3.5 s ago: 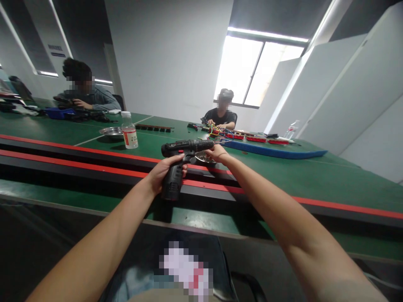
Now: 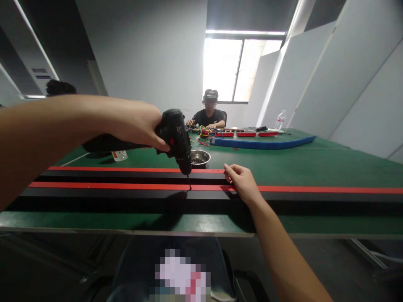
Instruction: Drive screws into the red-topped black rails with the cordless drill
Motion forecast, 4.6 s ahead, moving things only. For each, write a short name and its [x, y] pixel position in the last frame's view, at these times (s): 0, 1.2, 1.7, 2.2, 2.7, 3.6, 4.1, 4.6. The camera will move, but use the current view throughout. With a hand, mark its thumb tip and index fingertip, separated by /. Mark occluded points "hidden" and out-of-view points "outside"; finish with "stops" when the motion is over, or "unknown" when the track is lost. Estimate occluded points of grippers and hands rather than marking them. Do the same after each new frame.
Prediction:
black cordless drill: [154, 134] [173, 131] [173, 131] [158, 144] [143, 156] [153, 167] [149, 167] [149, 169]
left hand: [168, 149]/[160, 138] [185, 142]/[173, 133] [186, 144]/[172, 134] unknown
right hand: [223, 165]/[226, 177] [223, 165]/[226, 176] [224, 165]/[227, 177] [224, 165]/[227, 177] [218, 168]/[220, 177] [201, 159]/[202, 159] [198, 161]/[200, 159] [195, 165]/[193, 162]

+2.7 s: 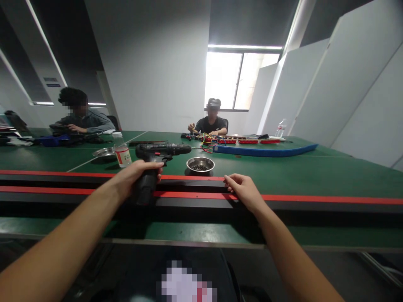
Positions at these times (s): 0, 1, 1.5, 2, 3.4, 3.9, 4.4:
black cordless drill: [151, 164] [159, 175] [155, 175] [155, 176] [162, 176] [162, 177] [166, 177]
long red-topped black rail: [201, 206] [201, 206] [201, 206] [201, 206] [201, 206] [197, 205] [193, 204]
left hand: [165, 167]/[162, 171] [168, 171]/[169, 173] [159, 168]/[160, 167] [159, 168]/[159, 168] [166, 187]/[170, 185] [160, 190]/[166, 185] [164, 192]/[171, 188]
right hand: [223, 176]/[225, 185] [205, 166]/[205, 166] [201, 168]/[204, 166] [198, 172]/[197, 169] [257, 185]/[258, 189] [267, 182]/[271, 186] [245, 181]/[247, 184]

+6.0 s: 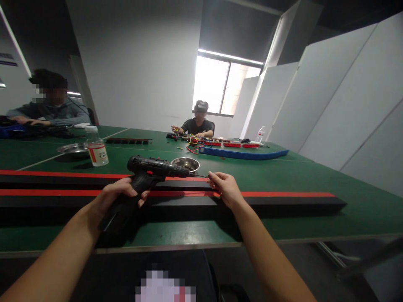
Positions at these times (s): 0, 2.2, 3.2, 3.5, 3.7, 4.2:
black cordless drill: [141, 181] [123, 154] [162, 138] [163, 138] [164, 138] hidden
left hand: [136, 193]/[145, 192] [121, 155]/[133, 142] [181, 156]/[167, 149] [168, 153]/[161, 144] [169, 154]/[161, 143] unknown

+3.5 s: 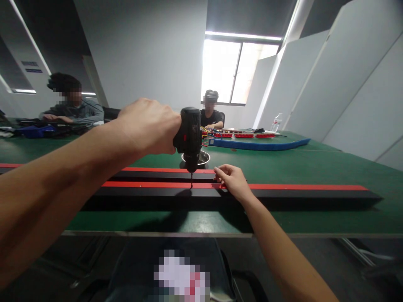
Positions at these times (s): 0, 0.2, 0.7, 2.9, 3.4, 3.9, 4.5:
black cordless drill: [173, 130] [173, 130] hidden hidden hidden [155, 157] [156, 164]
long red-topped black rail: [190, 195] [190, 195] [190, 195] [190, 195] [190, 195] [182, 198] [175, 197]
right hand: [213, 168]/[215, 174] [213, 168]/[215, 174] [213, 168]/[215, 174] [214, 166]/[216, 173] [266, 174]/[265, 178] [258, 175]/[256, 176] [215, 169]/[217, 173]

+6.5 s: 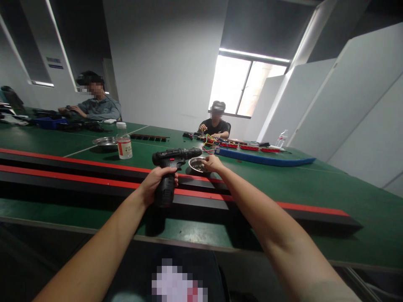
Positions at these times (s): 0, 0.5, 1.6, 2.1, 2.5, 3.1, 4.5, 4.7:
black cordless drill: [167, 169] [172, 174] [178, 181] [177, 180] [177, 180] [177, 181] [187, 144] [204, 143]
left hand: [178, 170]/[178, 174] [182, 176]/[180, 179] [186, 184]/[182, 188] [186, 184]/[182, 190] [185, 184]/[181, 189] [183, 184]/[180, 191] [197, 153]/[192, 143] [209, 160]/[206, 143]
right hand: [202, 162]/[204, 167] [224, 176]/[224, 180] [238, 177]/[239, 184] stops

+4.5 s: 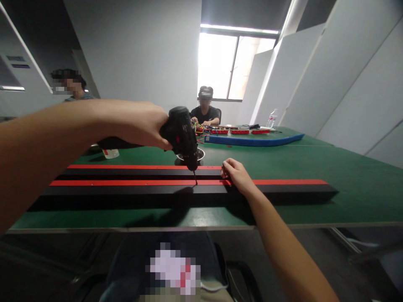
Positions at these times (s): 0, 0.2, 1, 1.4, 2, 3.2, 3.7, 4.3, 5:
black cordless drill: [162, 134] [180, 131] [182, 130] [178, 131] hidden [151, 164] stops
long red-topped black rail: [173, 192] [173, 192] [173, 192] [173, 192] [172, 192] [146, 191] stops
left hand: [173, 142]/[168, 133] [187, 148]/[184, 131] [193, 142]/[182, 129] [183, 148]/[177, 132] unknown
right hand: [222, 161]/[225, 169] [221, 161]/[225, 169] [221, 162]/[224, 169] [222, 159]/[225, 167] [272, 172]/[271, 176] [200, 153]/[202, 154] [188, 164]/[184, 159] [188, 161]/[191, 158] [186, 160]/[187, 156]

